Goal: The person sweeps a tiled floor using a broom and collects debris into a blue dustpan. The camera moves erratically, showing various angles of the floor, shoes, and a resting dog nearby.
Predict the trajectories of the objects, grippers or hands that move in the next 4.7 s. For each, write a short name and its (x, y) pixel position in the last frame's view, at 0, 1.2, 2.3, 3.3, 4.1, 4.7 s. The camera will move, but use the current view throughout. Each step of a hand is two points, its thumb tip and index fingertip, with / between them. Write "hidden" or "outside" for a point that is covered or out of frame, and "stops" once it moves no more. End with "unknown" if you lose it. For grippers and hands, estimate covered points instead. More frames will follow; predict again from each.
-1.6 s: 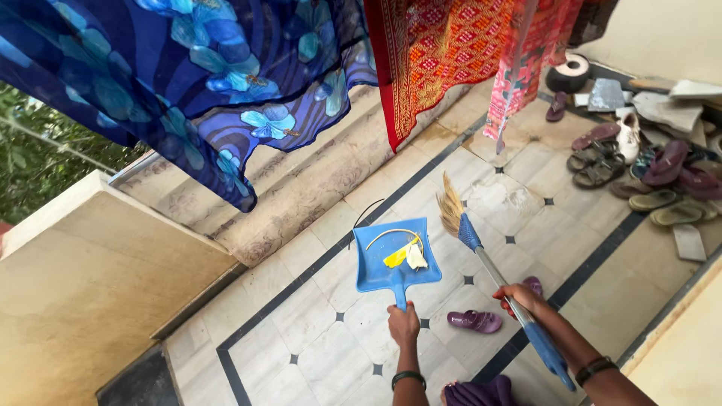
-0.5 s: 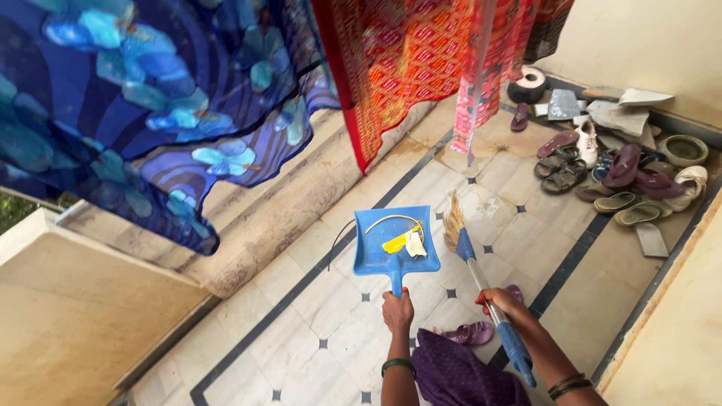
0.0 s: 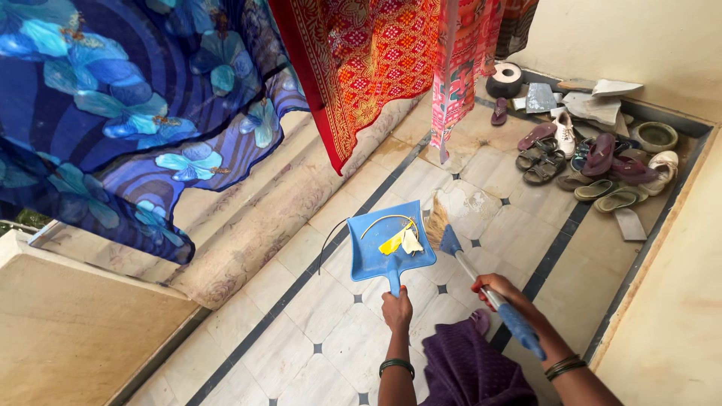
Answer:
blue dustpan: (390, 245) (446, 187) (469, 152) (506, 146) (497, 160) (488, 175)
grass broom with blue handle: (463, 261) (564, 152) (596, 138) (609, 170) (599, 191) (637, 162)
left hand: (403, 286)/(392, 295) (456, 225)/(442, 236) (481, 185)/(469, 199) (511, 180)/(499, 195) (500, 191)/(491, 205) (489, 209)/(482, 223)
right hand: (474, 283)/(476, 290) (579, 173)/(574, 178) (615, 155)/(616, 164) (632, 175)/(625, 185) (613, 184)/(609, 190) (685, 161)/(683, 170)

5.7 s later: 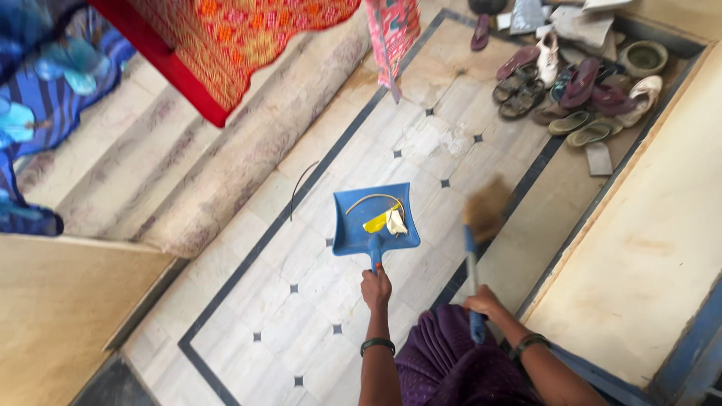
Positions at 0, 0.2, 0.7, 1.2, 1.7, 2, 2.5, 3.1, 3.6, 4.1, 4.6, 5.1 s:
blue dustpan: (375, 222) (370, 228) (369, 235) (354, 278) (354, 291) (341, 295) (331, 307) (315, 322) (333, 310) (327, 287) (326, 295) (309, 321)
grass broom with blue handle: (470, 254) (433, 254) (531, 214) (429, 283) (514, 249) (439, 305) (458, 275) (371, 339) (470, 269) (403, 250) (394, 247) (404, 233)
left hand: (379, 264)/(372, 273) (376, 269)/(371, 278) (380, 277)/(378, 286) (373, 322)/(371, 331) (364, 335)/(363, 341) (348, 341)/(345, 346) (339, 353)/(340, 360) (327, 371)/(326, 376) (344, 357)/(344, 362) (344, 330)/(345, 337) (349, 337)/(354, 343) (339, 355)/(344, 362)
right hand: (460, 305)/(468, 304) (451, 306)/(456, 301) (541, 289)/(547, 275) (459, 334)/(462, 322) (523, 335)/(530, 326) (435, 352)/(439, 354) (481, 363)/(488, 334) (383, 385)/(386, 381) (500, 353)/(504, 336) (458, 314)/(452, 297) (429, 292)/(428, 278) (455, 295)/(448, 279)

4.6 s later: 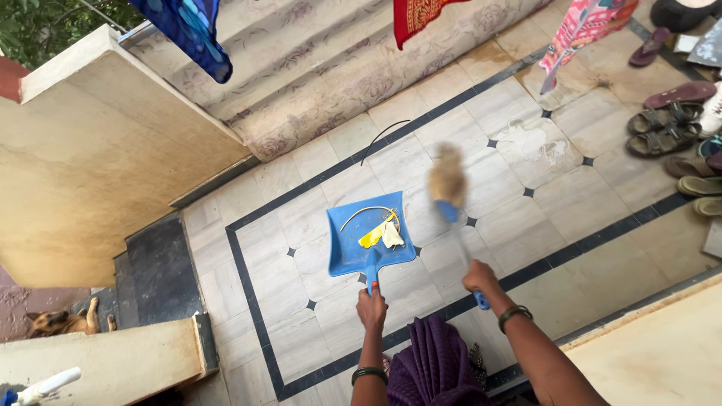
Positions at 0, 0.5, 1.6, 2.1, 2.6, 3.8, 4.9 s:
blue dustpan: (370, 237) (344, 252) (296, 315) (285, 335) (288, 339) (284, 291) (330, 209)
grass broom with blue handle: (455, 226) (473, 217) (431, 307) (361, 292) (373, 365) (359, 293) (398, 189)
left hand: (374, 284)/(375, 292) (358, 295)/(357, 303) (308, 362)/(314, 368) (299, 383)/(305, 388) (300, 386)/(305, 390) (302, 333)/(303, 342) (339, 251)/(341, 261)
right hand: (469, 282)/(473, 271) (495, 297)/(494, 281) (429, 365)/(437, 355) (418, 372)/(416, 343) outside (399, 344)/(402, 328) (450, 264)/(449, 242)

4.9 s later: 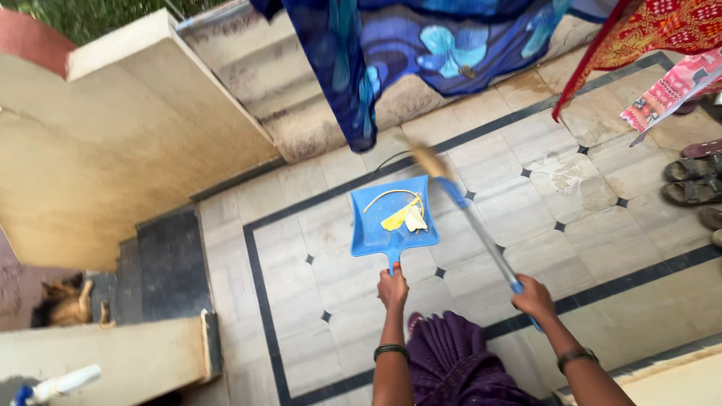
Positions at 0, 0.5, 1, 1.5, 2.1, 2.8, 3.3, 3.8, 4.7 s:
blue dustpan: (393, 219) (391, 195) (401, 199) (381, 237) (366, 279) (340, 316) (337, 346) (330, 355) (336, 353)
grass broom with blue handle: (466, 211) (477, 191) (514, 159) (408, 204) (452, 222) (424, 229) (359, 278) (423, 305) (424, 272)
curved black wire: (393, 157) (393, 157) (393, 157) (321, 200) (279, 239) stops
left hand: (397, 264)/(395, 273) (392, 237)/(385, 246) (411, 242)/(412, 253) (402, 277)/(405, 286) (395, 314)/(394, 326) (374, 347)/(373, 359) (368, 383)/(370, 393) (363, 389)/(368, 397) (378, 372)/(386, 378)
right hand: (514, 298)/(513, 275) (518, 251)/(516, 239) (529, 208)/(534, 206) (471, 222)/(464, 220) (488, 280)/(489, 275) (475, 290)/(473, 275) (413, 313)/(415, 315) (446, 363)/(456, 359) (466, 327)/(471, 329)

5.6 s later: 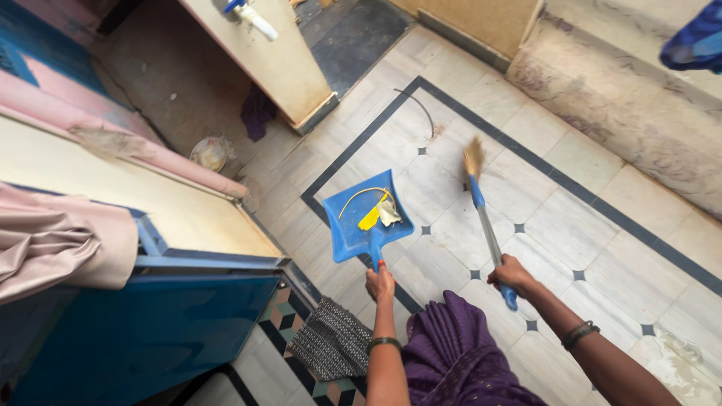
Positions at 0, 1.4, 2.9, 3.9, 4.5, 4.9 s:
blue dustpan: (368, 219) (360, 218) (294, 214) (276, 202) (290, 156) (307, 134)
grass broom with blue handle: (482, 211) (429, 277) (375, 182) (323, 190) (350, 132) (373, 117)
left hand: (381, 258)/(380, 270) (375, 259)/(376, 268) (302, 251)/(308, 260) (286, 237)/(292, 247) (288, 193)/(291, 203) (301, 168)/(300, 178)
right hand: (489, 280)/(495, 274) (512, 301)/(501, 280) (385, 249)/(393, 243) (345, 242)/(351, 236) (376, 158)/(375, 161) (376, 177)/(388, 165)

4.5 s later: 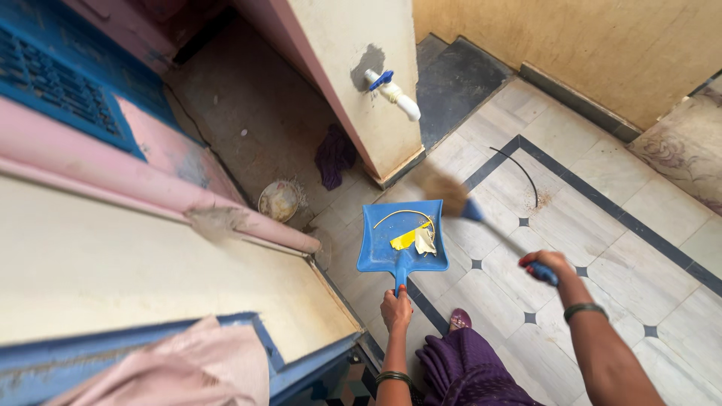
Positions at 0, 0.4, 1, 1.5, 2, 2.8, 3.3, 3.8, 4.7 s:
blue dustpan: (403, 239) (424, 214) (454, 205) (481, 212) (551, 229) (521, 203) (522, 213) (515, 202) (522, 221)
grass broom with blue handle: (479, 220) (509, 204) (513, 228) (471, 267) (596, 332) (538, 293) (560, 380) (505, 282) (464, 266)
left hand: (402, 285)/(402, 295) (417, 256)/(411, 265) (425, 238)/(418, 245) (446, 241)/(434, 241) (502, 253)/(487, 248) (476, 221)/(462, 218) (474, 226)/(462, 219) (467, 216)/(454, 213) (464, 226)/(454, 221)
right hand: (515, 258)/(514, 261) (516, 282)/(524, 263) (489, 320)/(512, 302) (449, 338)/(455, 338) outside (481, 322)/(491, 326) (455, 379)/(483, 390) (433, 290)/(438, 294) (408, 271)/(413, 274)

